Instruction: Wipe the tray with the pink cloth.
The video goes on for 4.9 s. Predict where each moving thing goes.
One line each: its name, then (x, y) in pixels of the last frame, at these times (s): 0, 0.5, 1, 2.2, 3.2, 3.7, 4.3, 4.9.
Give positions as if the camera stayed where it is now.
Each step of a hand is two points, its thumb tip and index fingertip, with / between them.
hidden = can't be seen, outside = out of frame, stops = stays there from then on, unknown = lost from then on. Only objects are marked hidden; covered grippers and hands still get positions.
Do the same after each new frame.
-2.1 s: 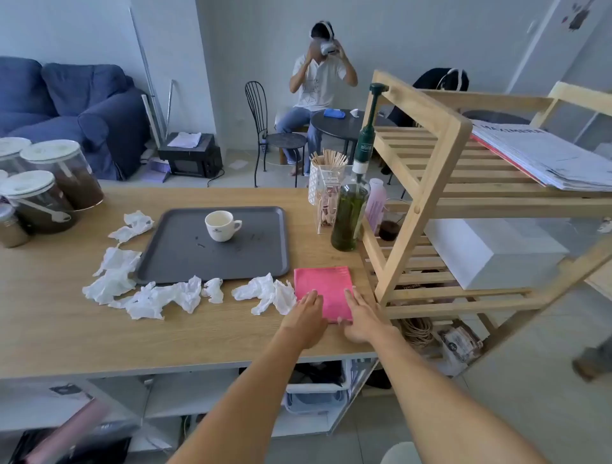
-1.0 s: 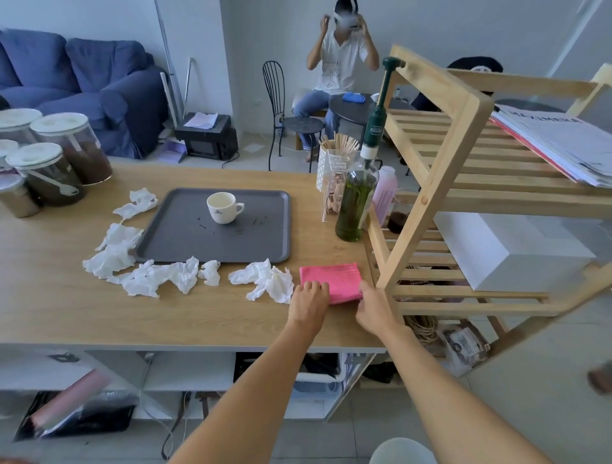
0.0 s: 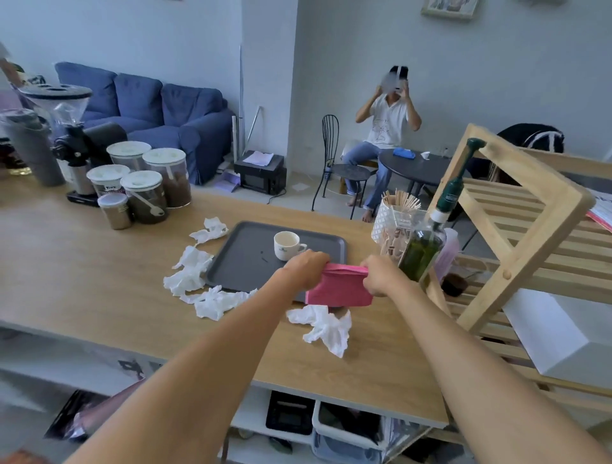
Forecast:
pink cloth: (339, 286) (289, 254) (282, 284) (301, 278) (323, 262) (301, 278) (267, 269) (262, 259)
left hand: (312, 267)/(318, 270) (265, 237)/(279, 243) (257, 291)/(275, 284) (235, 263)/(219, 248) (235, 263)/(219, 248) (227, 262)/(219, 248) stops
right hand: (372, 281)/(364, 284) (316, 257)/(300, 258) (295, 308)/(292, 286) (294, 284)/(300, 268) (316, 268)/(321, 255) (293, 289)/(297, 269) (254, 275)/(265, 260) (249, 261)/(261, 251)

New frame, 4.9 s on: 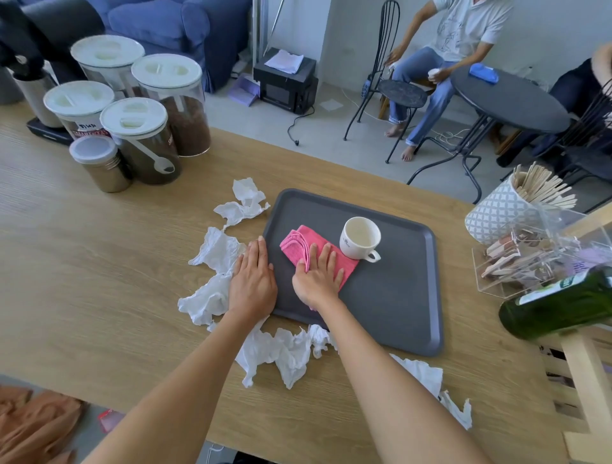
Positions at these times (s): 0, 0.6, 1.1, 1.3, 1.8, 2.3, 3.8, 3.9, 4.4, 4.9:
pink cloth: (318, 257) (371, 289) (401, 264) (400, 268) (368, 294) (320, 271) (331, 287) (343, 296) (451, 327) (555, 397)
left hand: (266, 263)/(258, 237) (266, 262)/(257, 237) (267, 262)/(258, 237) (268, 262)/(258, 237) (267, 261)/(257, 236) (266, 262)/(257, 237) (300, 292)/(308, 293) (310, 294)/(315, 299) (413, 287)/(414, 295) (493, 378)/(504, 369)
right hand: (302, 261)/(316, 242) (362, 298)/(370, 271) (389, 270)/(399, 249) (389, 276)/(403, 253) (357, 308)/(357, 279) (308, 284)/(310, 255) (374, 315)/(358, 311) (386, 317)/(369, 314) (492, 325)/(472, 319) (575, 397)/(555, 372)

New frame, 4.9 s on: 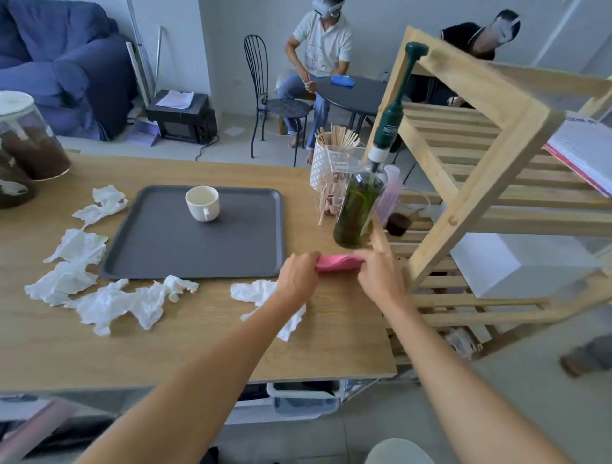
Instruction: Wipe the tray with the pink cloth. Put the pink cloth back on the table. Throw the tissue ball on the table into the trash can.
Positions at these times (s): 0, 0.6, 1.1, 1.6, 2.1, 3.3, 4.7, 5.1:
pink cloth: (337, 262) (327, 291) (325, 296) stops
dark gray tray: (198, 232) (198, 232) (198, 232) (198, 232) (198, 232) (211, 231) (230, 211) (234, 207)
white cup: (203, 203) (203, 203) (203, 203) (203, 203) (203, 203) (205, 202) (212, 180) (212, 182)
left hand: (304, 267)/(316, 262) (297, 316)/(303, 287) (316, 294)/(300, 269) (318, 292)/(302, 266) (273, 273)/(264, 250) (150, 276)/(167, 262) (167, 243)/(164, 236) (145, 267)/(142, 266)
right hand: (364, 265)/(351, 253) (347, 322)/(342, 295) (338, 286)/(342, 265) (340, 292)/(346, 270) (310, 270)/(317, 249) (216, 267)/(224, 252) (220, 243)/(230, 231) (205, 272)/(217, 255)

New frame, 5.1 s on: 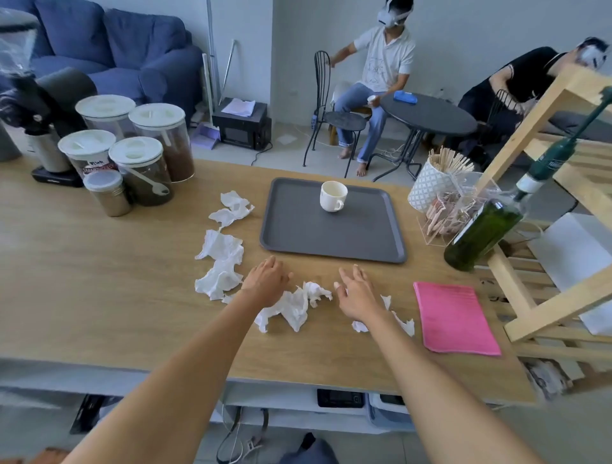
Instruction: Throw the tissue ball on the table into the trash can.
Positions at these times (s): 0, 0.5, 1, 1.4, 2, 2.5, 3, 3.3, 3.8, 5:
crumpled white tissue: (390, 319) (362, 308) (362, 318) (355, 286) (321, 304) (396, 337) outside outside outside hidden
crumpled white tissue: (284, 309) (285, 308) (275, 313) (259, 311) (258, 313) (324, 312) (503, 404) outside outside outside
small white tissue ball: (317, 293) (317, 293) (317, 293) (317, 293) (311, 294) (391, 330) (540, 462) outside outside hidden
left hand: (288, 273)/(278, 271) (292, 296)/(280, 276) (284, 319)/(278, 303) (257, 313)/(267, 304) (267, 313)/(268, 310) (330, 309)/(332, 305) (488, 390)/(487, 389) outside outside outside
right hand: (339, 283)/(343, 267) (362, 307)/(366, 288) (360, 323)/(364, 321) (358, 294)/(352, 276) (315, 299)/(318, 289) (389, 333)/(395, 337) outside outside outside outside

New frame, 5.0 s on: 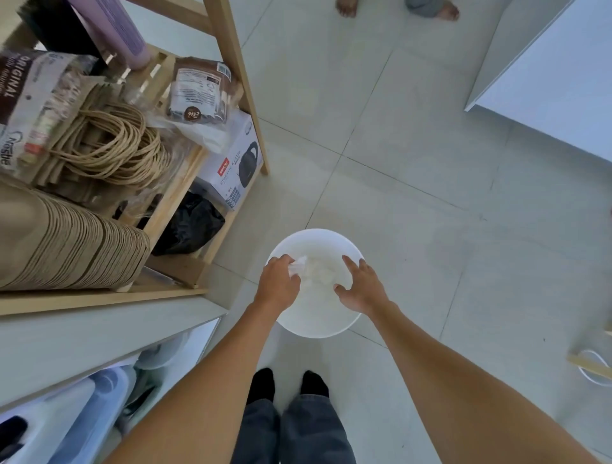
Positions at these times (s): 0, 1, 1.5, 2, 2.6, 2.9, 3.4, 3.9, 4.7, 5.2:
left hand: (293, 273)/(292, 263) (270, 269)/(250, 236) (29, 389)/outside unknown
right hand: (335, 284)/(346, 253) (359, 262)/(367, 214) (235, 320)/(253, 207) unknown

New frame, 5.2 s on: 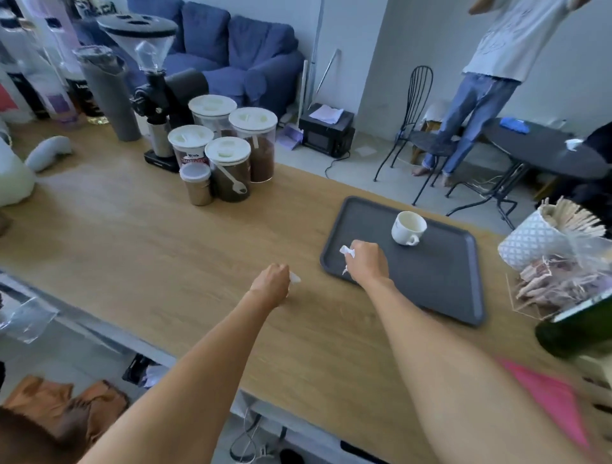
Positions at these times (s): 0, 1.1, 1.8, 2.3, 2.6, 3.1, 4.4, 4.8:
crumpled white tissue: (292, 279) (501, 425) outside outside outside outside hidden hidden
crumpled white tissue: (347, 254) outside outside outside outside outside hidden hidden
left hand: (281, 282)/(280, 275) (512, 439)/(500, 425) outside outside outside outside outside outside
right hand: (353, 253)/(354, 258) outside outside outside outside outside outside outside

